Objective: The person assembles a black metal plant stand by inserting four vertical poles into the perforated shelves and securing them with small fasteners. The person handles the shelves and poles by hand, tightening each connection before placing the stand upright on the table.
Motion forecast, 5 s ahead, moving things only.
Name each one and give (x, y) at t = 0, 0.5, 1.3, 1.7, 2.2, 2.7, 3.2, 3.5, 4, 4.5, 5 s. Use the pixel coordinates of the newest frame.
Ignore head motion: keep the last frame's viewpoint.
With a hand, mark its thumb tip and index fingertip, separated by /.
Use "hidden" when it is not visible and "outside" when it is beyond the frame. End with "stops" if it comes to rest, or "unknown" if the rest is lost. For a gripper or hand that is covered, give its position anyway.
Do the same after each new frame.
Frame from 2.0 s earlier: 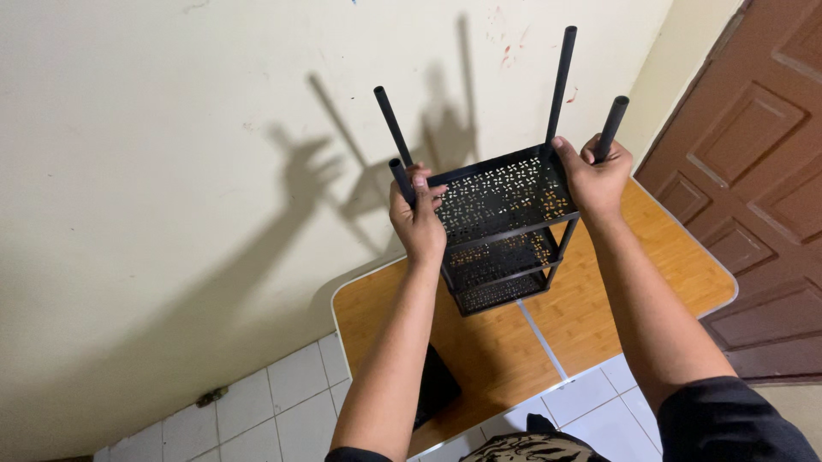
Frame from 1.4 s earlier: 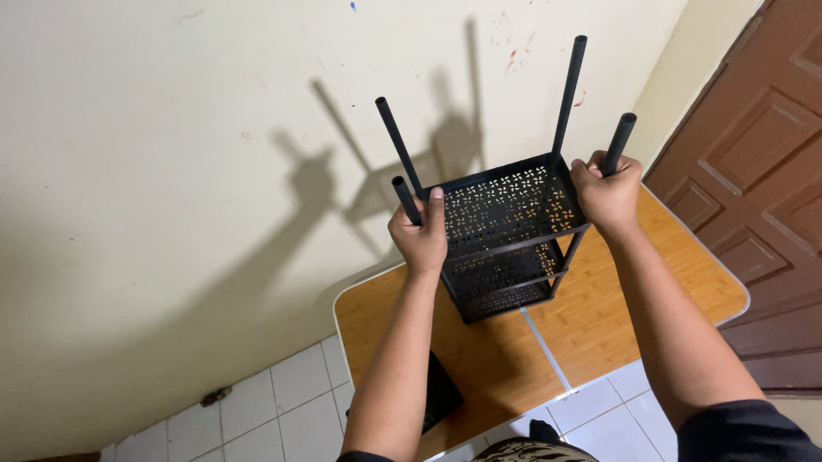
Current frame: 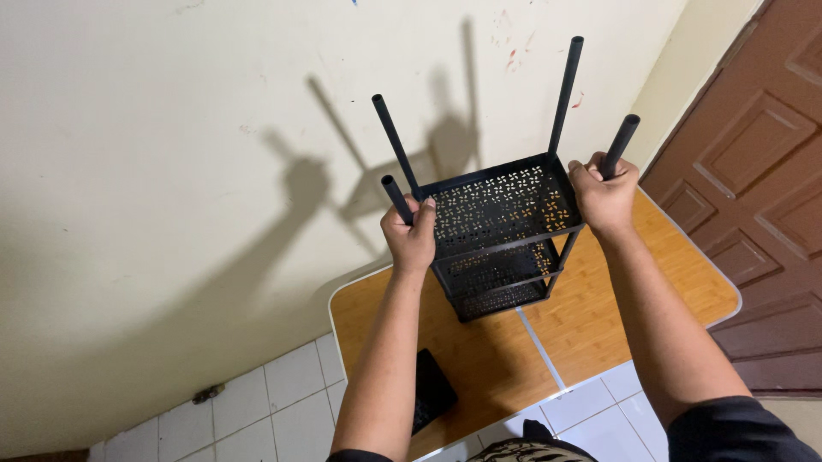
black pole: (618, 149) (615, 150) (609, 143) (610, 144) (615, 145) (620, 147) (618, 152) (616, 156) (613, 161) (613, 169) (617, 168)
left hand: (430, 200)/(420, 225) (427, 190)/(423, 220) (430, 184)/(423, 214) (422, 185)/(429, 199) (427, 186)/(421, 216) (431, 192)/(420, 217) (426, 192)/(415, 217) (421, 191)/(418, 214) (419, 183)/(424, 203) (430, 188)/(424, 218) (426, 201)/(417, 228)
right hand: (573, 163)/(596, 187) (572, 156)/(592, 186) (569, 155)/(588, 179) (561, 155)/(588, 177) (576, 165)/(590, 188) (573, 173)/(599, 187) (573, 171)/(595, 192) (574, 168)/(593, 196) (573, 168)/(592, 198) (553, 177)/(594, 204) (574, 184)/(594, 209)

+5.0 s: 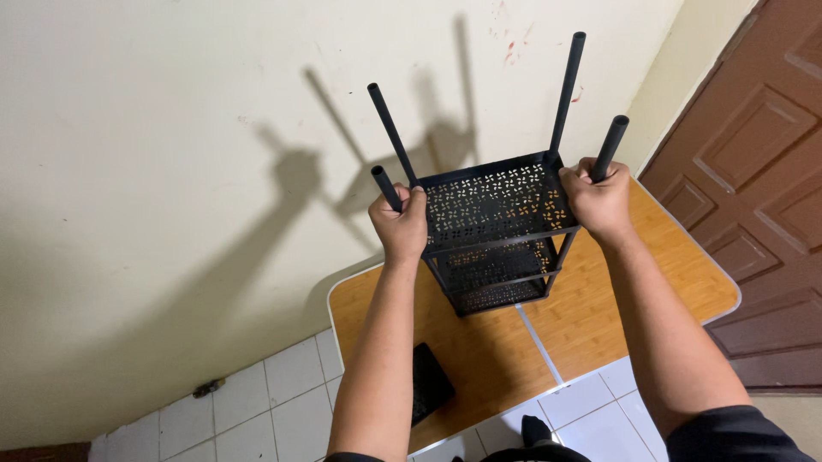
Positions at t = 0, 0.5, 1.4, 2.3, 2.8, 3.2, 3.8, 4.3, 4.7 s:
black pole: (390, 194) (384, 195) (389, 177) (394, 190) (392, 189) (394, 190) (397, 184) (401, 177) (404, 189)
left hand: (418, 188)/(409, 214) (420, 194)/(403, 220) (394, 188)/(407, 185) (425, 182)/(412, 213) (424, 188)/(411, 215) (427, 197)/(417, 214) (429, 188)/(421, 206) (428, 181)/(421, 201) (426, 181)/(421, 213)
right hand: (565, 169)/(586, 193) (560, 174)/(593, 189) (601, 156)/(582, 170) (567, 161)/(582, 185) (566, 171)/(591, 188) (567, 179)/(595, 188) (566, 168)/(589, 186) (563, 157)/(585, 178) (560, 160)/(589, 186)

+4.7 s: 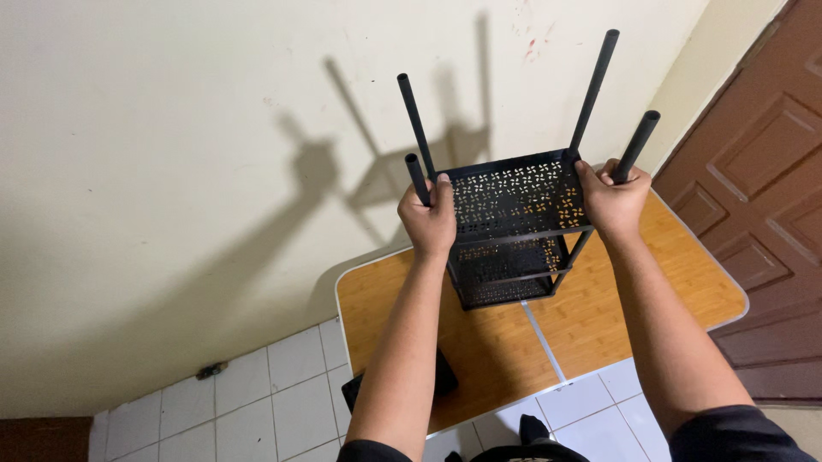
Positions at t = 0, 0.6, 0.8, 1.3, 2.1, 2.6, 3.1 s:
left hand: (443, 176)/(436, 208) (440, 190)/(433, 211) (442, 192)/(436, 209) (444, 190)/(435, 205) (428, 183)/(438, 189) (423, 178)/(437, 189) (422, 179)/(430, 204)
right hand: (580, 162)/(608, 190) (581, 176)/(613, 190) (583, 182)/(613, 189) (597, 167)/(613, 196) (639, 164)/(605, 179) (600, 156)/(605, 168) (597, 159)/(590, 173)

